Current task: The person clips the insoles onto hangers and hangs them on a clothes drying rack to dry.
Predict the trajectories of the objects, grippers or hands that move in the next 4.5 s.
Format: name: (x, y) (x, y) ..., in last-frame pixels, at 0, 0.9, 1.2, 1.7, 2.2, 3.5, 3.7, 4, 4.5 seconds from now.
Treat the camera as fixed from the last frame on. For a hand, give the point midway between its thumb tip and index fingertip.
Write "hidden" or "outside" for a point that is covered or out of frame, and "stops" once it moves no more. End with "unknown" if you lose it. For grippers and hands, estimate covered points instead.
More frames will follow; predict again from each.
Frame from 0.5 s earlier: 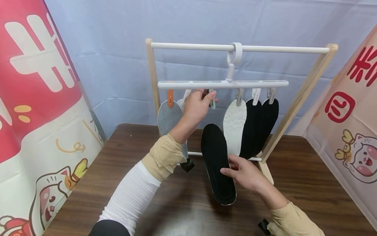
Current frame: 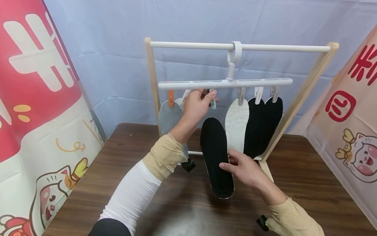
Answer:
black insole: (216, 158) (216, 151) (216, 149) (214, 144) (215, 142) (207, 139) (206, 138) (205, 135) (206, 132)
left hand: (220, 92) (219, 92) (220, 92) (220, 92) (220, 92) (213, 92) (212, 91) (212, 94) (212, 97)
right hand: (228, 164) (229, 157) (229, 155) (224, 151) (224, 149) (218, 149) (217, 149) (217, 147) (217, 143)

